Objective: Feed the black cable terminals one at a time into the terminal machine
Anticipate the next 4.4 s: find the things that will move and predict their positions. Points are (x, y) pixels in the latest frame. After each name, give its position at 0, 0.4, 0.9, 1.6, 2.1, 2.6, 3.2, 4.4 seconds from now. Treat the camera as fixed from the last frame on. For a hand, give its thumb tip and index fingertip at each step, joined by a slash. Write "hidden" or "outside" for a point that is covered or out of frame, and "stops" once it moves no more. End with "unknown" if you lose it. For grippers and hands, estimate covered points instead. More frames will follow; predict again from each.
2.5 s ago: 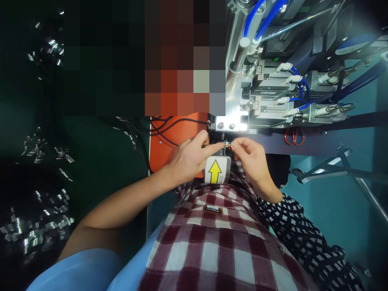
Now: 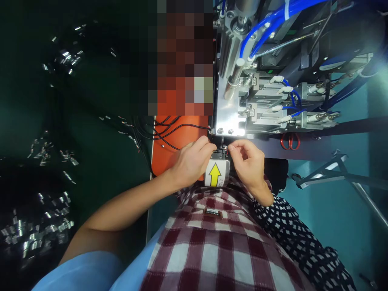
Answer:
left hand: (211, 149)/(215, 150) (209, 150)/(216, 150) (209, 150)/(216, 150) (211, 150)/(216, 150) (211, 151)/(216, 150) (211, 151)/(216, 150) (211, 151)/(216, 149) (217, 157)/(223, 151)

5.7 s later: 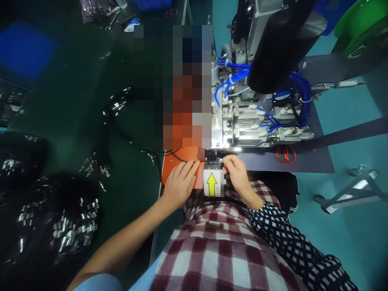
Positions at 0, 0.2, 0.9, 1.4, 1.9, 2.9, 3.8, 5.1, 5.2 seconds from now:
black cable with stripped wire ends: (177, 157) (176, 156) (185, 146) stops
black cable with stripped wire ends: hidden hidden hidden (160, 182) (178, 171) (174, 166) stops
left hand: (193, 176)/(198, 162) (196, 175)/(199, 161) (176, 170)/(185, 172) (158, 177)/(162, 182) (190, 179)/(191, 179) (220, 175)/(220, 178) (219, 176)/(217, 179) (216, 172)/(220, 179) (216, 172)/(220, 179)
right hand: (223, 157)/(224, 162) (230, 155)/(225, 161) (247, 163)/(244, 163) (247, 165)/(245, 166) (225, 186)/(220, 178) (228, 178)/(229, 178) (226, 174)/(226, 179) stops

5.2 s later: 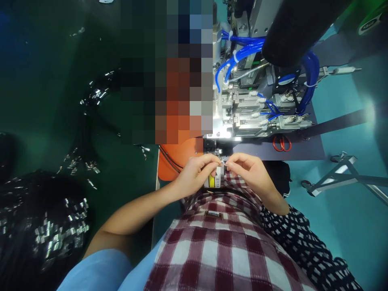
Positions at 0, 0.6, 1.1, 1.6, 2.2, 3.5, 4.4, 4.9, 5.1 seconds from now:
black cable with stripped wire ends: (172, 161) (170, 163) (171, 160) (172, 159) (171, 158) (171, 154) stops
left hand: (218, 164)/(221, 170) (215, 164)/(217, 163) (213, 159)/(214, 161) (215, 161)/(216, 163) (215, 162)/(219, 161) (223, 163)/(222, 163) (220, 156)/(216, 162) stops
right hand: (226, 163)/(228, 168) (227, 171)/(222, 167) (227, 167)/(224, 162) (220, 162)/(220, 164) (219, 163)/(219, 167) (220, 166)/(220, 171) (220, 159)/(221, 161) stops

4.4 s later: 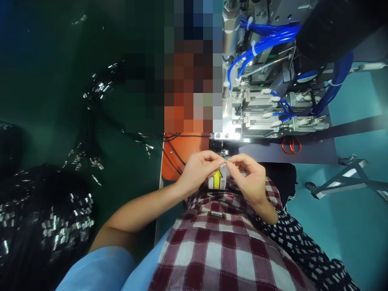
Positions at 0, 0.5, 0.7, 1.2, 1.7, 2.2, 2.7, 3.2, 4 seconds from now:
left hand: (228, 159)/(223, 165) (227, 158)/(221, 164) (226, 158)/(221, 164) (227, 160)/(223, 164) (234, 170)/(232, 164) (231, 168)/(228, 166) (229, 166)/(223, 161) (216, 155)/(223, 153) (216, 156)/(223, 153)
right hand: (228, 162)/(228, 164) (225, 162)/(227, 165) (227, 162)/(227, 164) (226, 162)/(228, 166) (227, 164)/(227, 168) (228, 166)/(229, 170) (230, 166)/(232, 171) (229, 152)/(231, 156) (229, 151)/(231, 156)

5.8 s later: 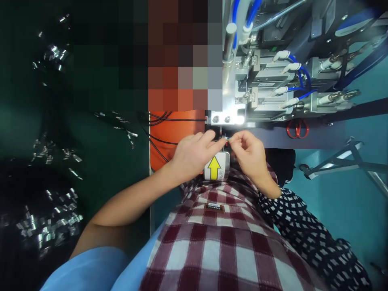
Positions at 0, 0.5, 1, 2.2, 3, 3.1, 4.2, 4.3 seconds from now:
right hand: (232, 140)/(232, 144) (229, 139)/(230, 143) (233, 139)/(232, 138) (235, 137)/(235, 137) (230, 137)/(230, 140) (229, 136)/(229, 141) (229, 144)/(229, 148) (226, 146)/(227, 150)

